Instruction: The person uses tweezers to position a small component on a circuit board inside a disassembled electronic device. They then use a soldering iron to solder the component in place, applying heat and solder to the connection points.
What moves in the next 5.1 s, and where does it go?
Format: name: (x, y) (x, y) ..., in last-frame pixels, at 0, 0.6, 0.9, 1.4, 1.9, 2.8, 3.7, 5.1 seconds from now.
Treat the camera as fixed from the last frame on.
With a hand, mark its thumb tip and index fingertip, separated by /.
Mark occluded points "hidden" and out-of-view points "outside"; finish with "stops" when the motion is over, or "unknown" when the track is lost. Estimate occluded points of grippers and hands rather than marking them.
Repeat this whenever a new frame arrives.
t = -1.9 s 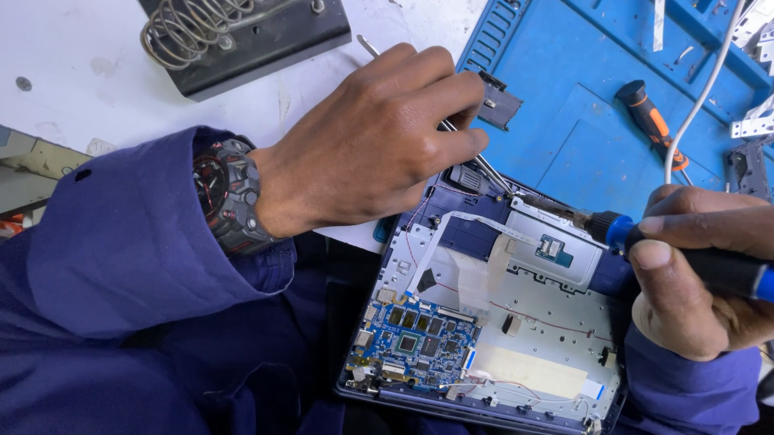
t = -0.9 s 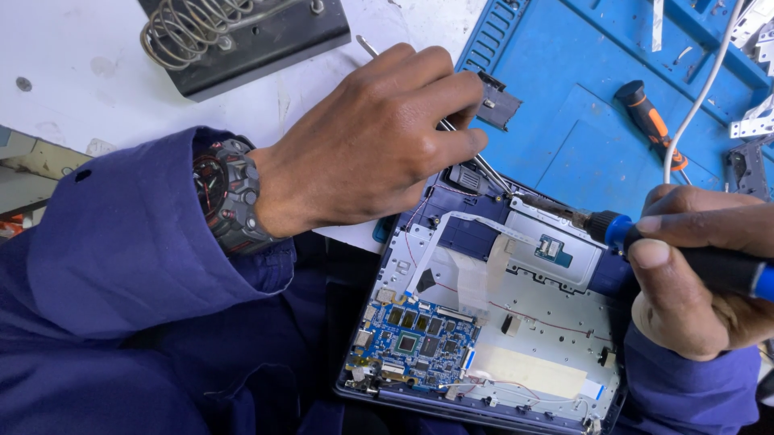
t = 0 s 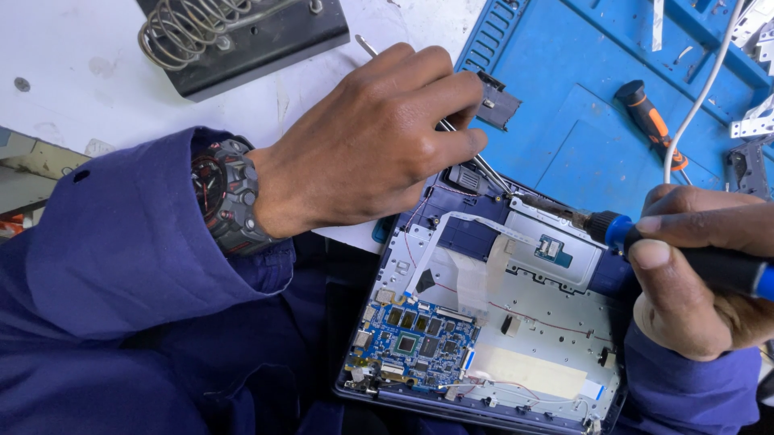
metal tweezers: (440, 120) (440, 121) (439, 123) (438, 125) (438, 126) (436, 127) (434, 129) (413, 152)
blue and black soldering iron: (687, 256) (689, 256) (689, 255) (688, 255) (687, 255) (684, 256) (684, 257) (756, 188)
left hand: (441, 122)/(448, 144) (459, 132)/(479, 131) (456, 132)/(473, 133) (449, 126)/(461, 139) (443, 124)/(455, 141) (459, 117)/(436, 151) (452, 115)/(430, 153) (470, 141)/(486, 136)
right hand: (647, 234)/(653, 231) (648, 235)/(658, 229) (648, 233)/(656, 229) (647, 235)/(657, 227) (648, 236)/(656, 225) (645, 237)/(655, 229) (648, 238)/(658, 227) (761, 193)/(745, 170)

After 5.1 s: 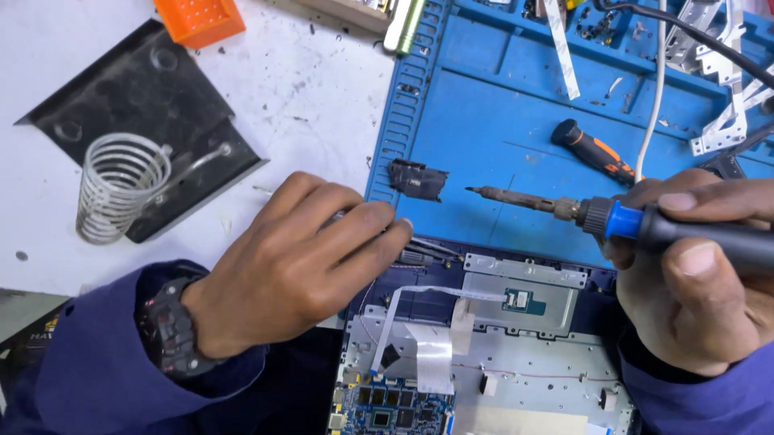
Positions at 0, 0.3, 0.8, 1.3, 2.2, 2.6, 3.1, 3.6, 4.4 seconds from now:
metal tweezers: (363, 225) (343, 228) (341, 192) (327, 173) (333, 190) (318, 150) (318, 150) hidden hidden
blue and black soldering iron: (689, 236) (704, 221) (675, 250) (639, 258) (630, 284) (620, 229) (673, 258) (662, 257) (634, 253)
left hand: (388, 230)/(399, 226) (379, 220)/(393, 212) (340, 161)/(358, 146) (340, 163)/(350, 151) (367, 170)/(361, 174) (439, 284)/(442, 260) (600, 251)/(649, 229) (593, 243)/(666, 208) (572, 224)/(626, 223)
right hand: (691, 245)/(680, 214) (714, 238)/(689, 205) (684, 266)/(675, 221) (586, 243)/(576, 225) (625, 243)/(567, 259) (565, 228)/(613, 198) (637, 249)/(658, 237) (619, 250)/(648, 225) (589, 243)/(627, 219)

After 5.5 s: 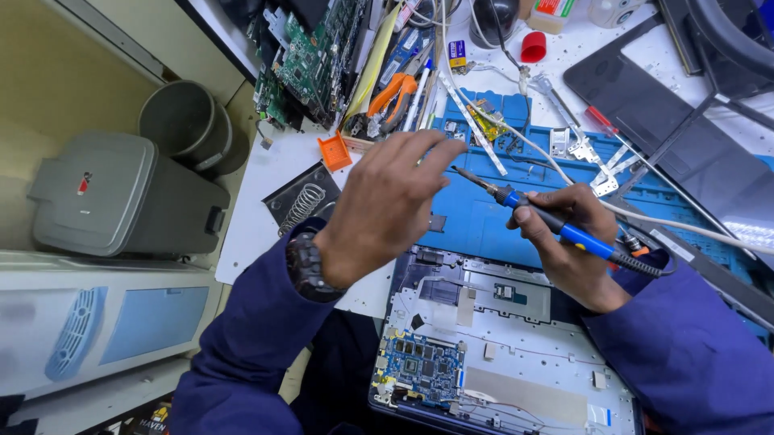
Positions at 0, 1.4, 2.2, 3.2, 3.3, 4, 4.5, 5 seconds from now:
blue and black soldering iron: (548, 221) (530, 232) (530, 231) (527, 227) (530, 229) (532, 269) (558, 251) (565, 254)
left hand: (439, 181)/(463, 143) (401, 239)/(411, 239) (401, 237)/(426, 227) (410, 242)/(428, 238) (410, 241)/(427, 238) (406, 242)/(425, 242) stops
right hand: (518, 214)/(537, 206) (499, 226)/(507, 208) (497, 226)/(513, 209) (497, 224)/(513, 206) (499, 225)/(514, 207) (504, 273)/(501, 253) (538, 257)/(538, 232) (542, 249)/(558, 239)

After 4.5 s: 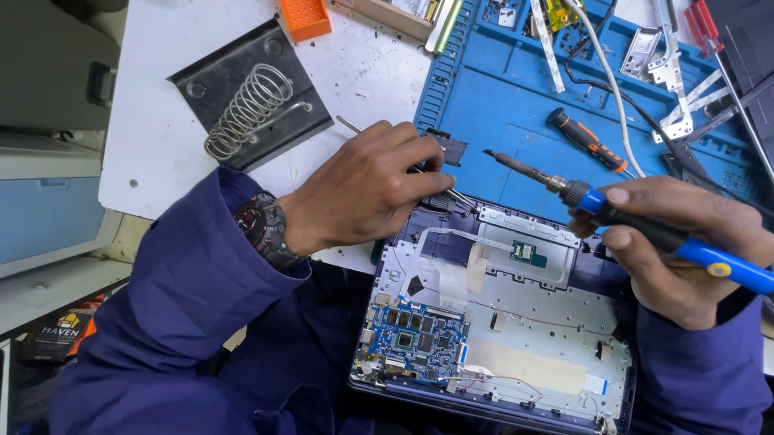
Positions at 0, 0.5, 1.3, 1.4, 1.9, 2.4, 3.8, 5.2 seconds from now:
blue and black soldering iron: (647, 227) (652, 232) (651, 242) (647, 245) (617, 271) (692, 191) (628, 230) (606, 183)
left hand: (414, 180)/(445, 181) (410, 179)/(444, 185) (412, 177)/(444, 183) (414, 178)/(442, 185) (424, 184)/(448, 179) (435, 195)/(454, 184) (418, 176)/(444, 183) (423, 174)/(445, 181)
right hand: (613, 230)/(618, 193) (620, 219)/(642, 207) (616, 238)/(622, 217) (614, 235)/(619, 220) (575, 279)/(575, 244) (652, 212)/(668, 173) (608, 232)/(610, 215) (591, 191)/(608, 158)

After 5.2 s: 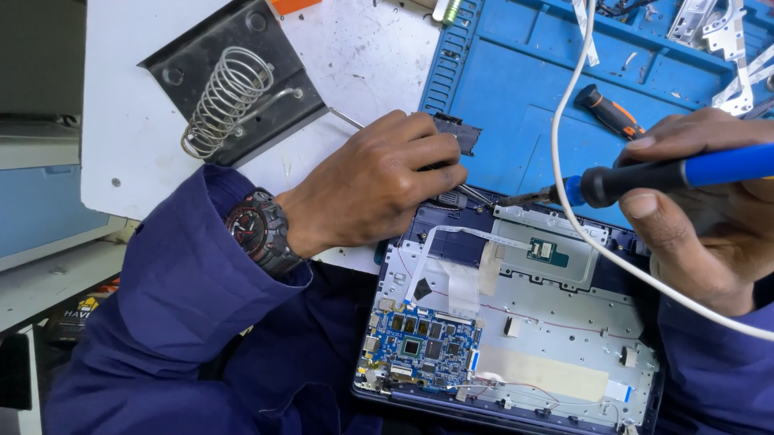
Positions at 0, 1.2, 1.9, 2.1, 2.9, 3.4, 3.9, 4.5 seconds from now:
blue and black soldering iron: (647, 179) (644, 178) (638, 184) (640, 185) (639, 189) (639, 197) stops
left hand: (432, 167)/(457, 174) (432, 167)/(450, 176) (446, 167)/(447, 179) (449, 165)/(439, 180) (448, 166)/(444, 177) (451, 169)/(442, 180) (450, 166)/(440, 179) (456, 173)/(439, 183)
right hand: (628, 189)/(652, 149) (624, 188)/(644, 145) (621, 198)/(646, 149) (623, 199)/(647, 150) (619, 199)/(640, 155) (615, 204)/(640, 167) stops

